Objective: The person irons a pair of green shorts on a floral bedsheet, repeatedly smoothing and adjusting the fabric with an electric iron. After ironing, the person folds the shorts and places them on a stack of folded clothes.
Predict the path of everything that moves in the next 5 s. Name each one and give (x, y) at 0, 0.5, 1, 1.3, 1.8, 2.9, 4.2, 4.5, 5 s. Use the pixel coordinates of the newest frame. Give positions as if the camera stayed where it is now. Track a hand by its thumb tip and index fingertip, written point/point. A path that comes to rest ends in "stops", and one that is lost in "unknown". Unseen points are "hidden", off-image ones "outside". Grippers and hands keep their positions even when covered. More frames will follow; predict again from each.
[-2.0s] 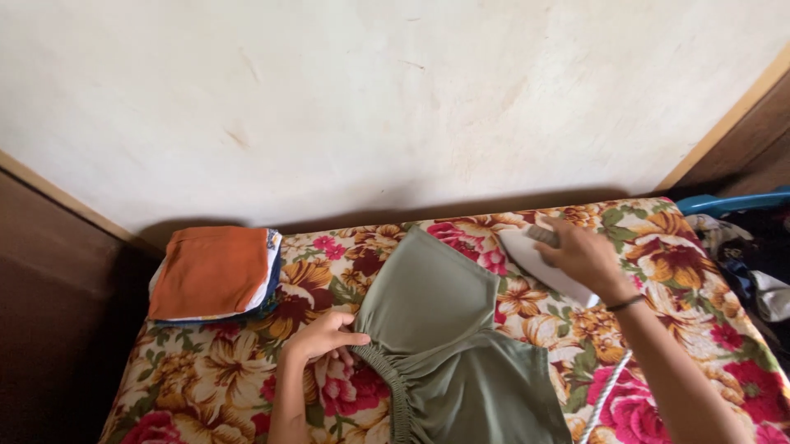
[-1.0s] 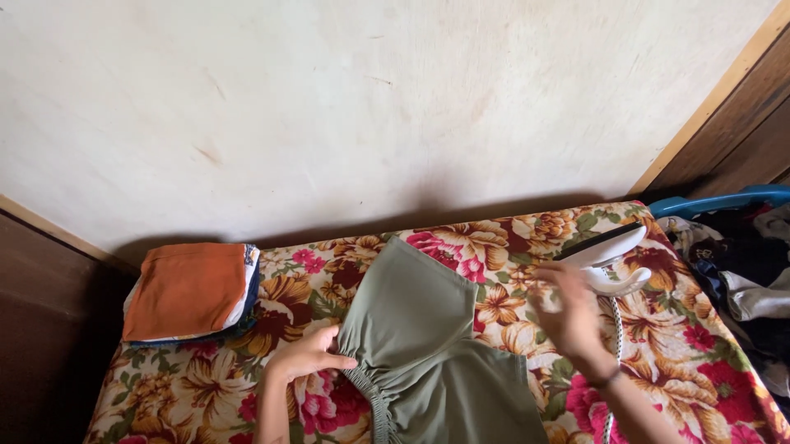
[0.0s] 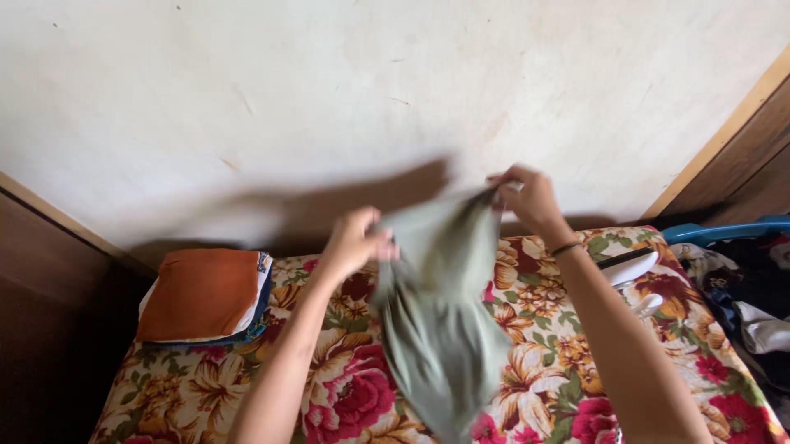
white electric iron: (632, 276) (632, 276) (632, 276) (613, 279) (528, 379) (515, 371) (529, 347) (438, 356) (528, 327)
green shorts: (441, 302) (438, 291) (432, 328) (422, 327) stops
left hand: (391, 237)/(388, 227) (387, 352)/(397, 339) (376, 369)/(364, 358) (389, 351)/(373, 348) (395, 356)/(371, 352) (382, 358)/(372, 360) (382, 357)/(373, 364) (378, 358)/(369, 351) (376, 355)/(364, 350)
right hand: (493, 194)/(488, 185) (536, 335)/(522, 326) (589, 353)/(610, 350) (614, 300)/(621, 302) (545, 390)/(520, 350) (522, 361)/(511, 343) (527, 333)/(513, 322) (416, 352)/(408, 339) (518, 305)/(514, 293)

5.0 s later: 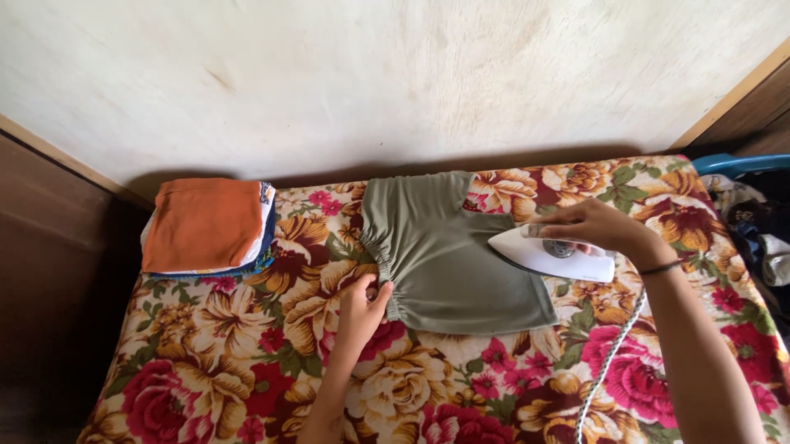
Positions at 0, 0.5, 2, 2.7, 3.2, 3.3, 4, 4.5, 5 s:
white electric iron: (552, 253) (447, 268) (537, 275) (508, 269) (515, 262) (510, 245) (512, 267) (516, 311) (473, 245)
left hand: (386, 285)/(374, 281) (379, 268)/(368, 270) (380, 268)/(376, 274) (389, 295)/(377, 273) (392, 303)/(381, 274) (390, 303)/(380, 274) (389, 300)/(378, 272) (400, 300)/(373, 268) (386, 299)/(379, 275)
right hand: (537, 234)/(533, 222) (423, 263)/(416, 251) (517, 250)/(515, 236) (485, 248)/(481, 240) (503, 233)/(508, 222) (496, 213)/(500, 197) (501, 254)/(504, 223) (510, 300)/(504, 270) (459, 227)/(454, 199)

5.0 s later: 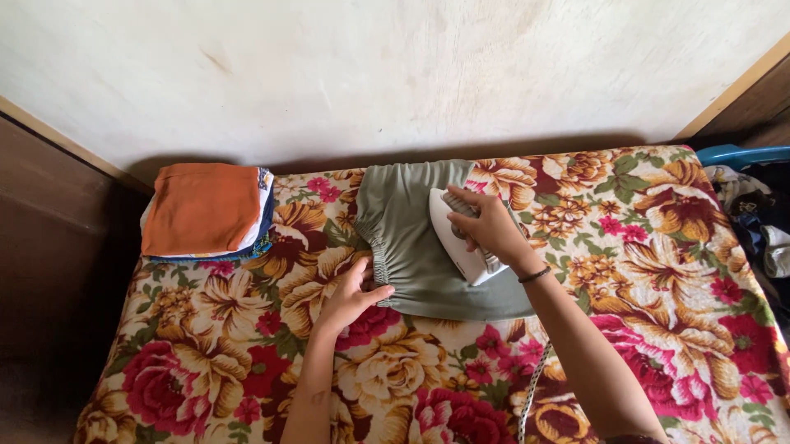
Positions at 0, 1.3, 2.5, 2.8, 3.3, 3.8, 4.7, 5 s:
white electric iron: (465, 234) (550, 305) (461, 290) (492, 281) (529, 234) (577, 239) (622, 206) (630, 207)
green shorts: (427, 242) (427, 242) (427, 242) (427, 242) (427, 242) (427, 242) (427, 242) (449, 247)
left hand: (380, 289)/(373, 264) (395, 296)/(385, 283) (386, 299)/(375, 269) (386, 298)/(376, 272) (388, 277)/(378, 269) (386, 277)/(375, 263) (385, 279)/(375, 268) (386, 280)/(368, 259)
right hand: (452, 217)/(447, 188) (550, 312)/(523, 293) (455, 294)/(417, 277) (486, 284)/(453, 258) (524, 215)/(522, 187) (582, 224)/(574, 187) (643, 232)/(649, 224) (661, 205)/(686, 184)

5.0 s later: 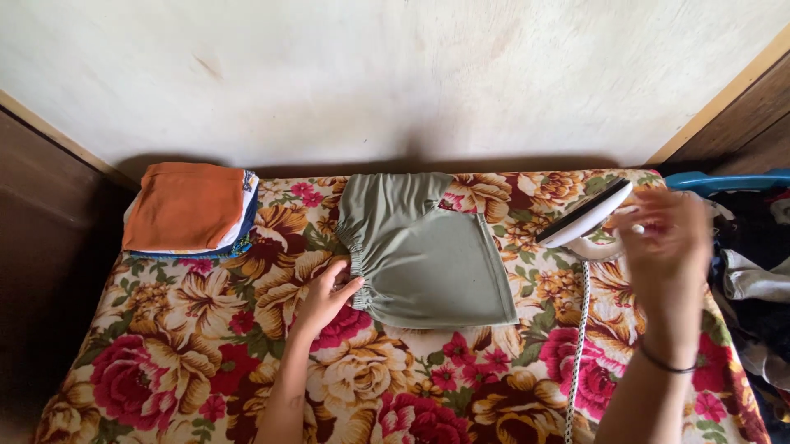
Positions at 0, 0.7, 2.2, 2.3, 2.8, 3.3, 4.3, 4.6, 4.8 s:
white electric iron: (590, 223) (590, 223) (590, 223) (590, 223) (590, 223) (589, 215) (383, 216) (390, 232) (411, 254)
green shorts: (422, 252) (408, 211) (397, 299) (402, 295) (404, 296) (386, 315) stops
left hand: (360, 281)/(346, 260) (348, 164)/(338, 161) (376, 201)/(367, 204) (373, 190)/(368, 194) (377, 206)/(370, 200) (347, 230)/(335, 248) (341, 228)/(338, 245) (336, 227)/(334, 247) (341, 231)/(335, 252)
right hand: (616, 217)/(638, 199) (473, 198)/(475, 196) (433, 257)/(443, 249) (441, 254)/(453, 244) (522, 276)/(509, 278) (602, 235)/(605, 235) (380, 205)/(373, 186) (385, 224)/(378, 201) (405, 251)/(396, 228)

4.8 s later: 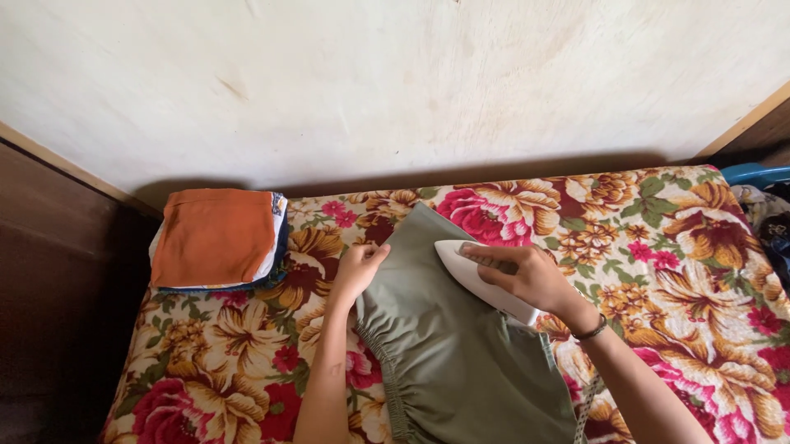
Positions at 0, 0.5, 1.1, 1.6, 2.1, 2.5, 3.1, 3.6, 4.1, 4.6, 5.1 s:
white electric iron: (489, 279) (433, 257) (432, 295) (422, 295) (440, 278) (402, 314) (389, 298) (424, 247) (493, 244) (473, 277) (462, 318)
left hand: (385, 246)/(380, 269) (395, 262)/(369, 287) (368, 323)/(361, 313) (365, 323)/(354, 321) (359, 310)/(353, 318) (357, 306)/(348, 311) (356, 297)/(352, 293) (354, 303)/(369, 281) (355, 305)/(368, 283) (407, 321)/(389, 276) (378, 331)/(363, 282)
right hand: (472, 271)/(458, 246) (415, 245)/(402, 222) (413, 286)/(396, 260) (414, 288)/(398, 267) (423, 272)/(405, 243) (391, 306)/(372, 289) (371, 291)/(360, 272) (416, 232)/(409, 214) (482, 225)/(477, 198) (459, 272)/(447, 250) (447, 317)/(427, 299)

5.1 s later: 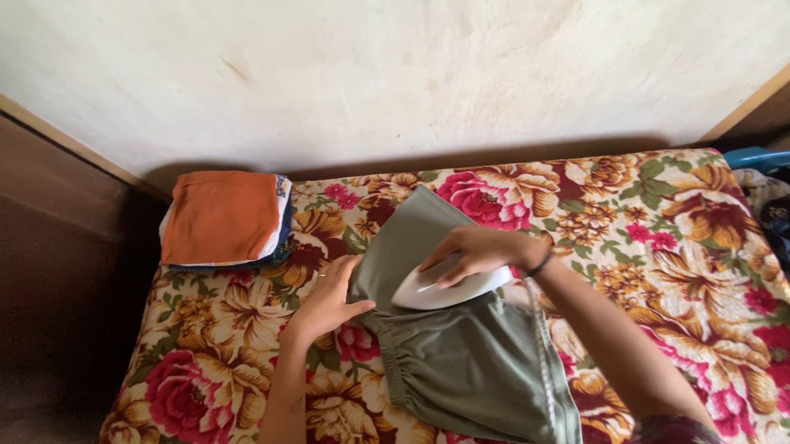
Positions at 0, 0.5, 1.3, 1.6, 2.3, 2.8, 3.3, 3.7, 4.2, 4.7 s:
white electric iron: (452, 284) (436, 286) (431, 255) (422, 255) (389, 265) (444, 215) (523, 221) (580, 225) (679, 197) (665, 218)
green shorts: (453, 317) (453, 317) (453, 317) (453, 317) (453, 317) (453, 317) (453, 317) (478, 321) (532, 304) (590, 280)
left hand: (375, 302)/(360, 257) (369, 289)/(356, 258) (368, 269)/(360, 266) (356, 263)/(353, 271) (346, 252)/(345, 249) (385, 273)/(384, 250) (394, 303)/(359, 272) (373, 318)/(370, 318) (407, 273)/(380, 246) (409, 233)/(377, 176)
right hand: (439, 286)/(421, 271) (417, 297)/(402, 280) (407, 244)/(402, 225) (388, 257)/(381, 237) (365, 257)/(364, 233) (426, 196)/(432, 179) (512, 198)/(519, 182) (575, 200)/(596, 189) (695, 214)/(715, 210) (667, 255)/(672, 243)

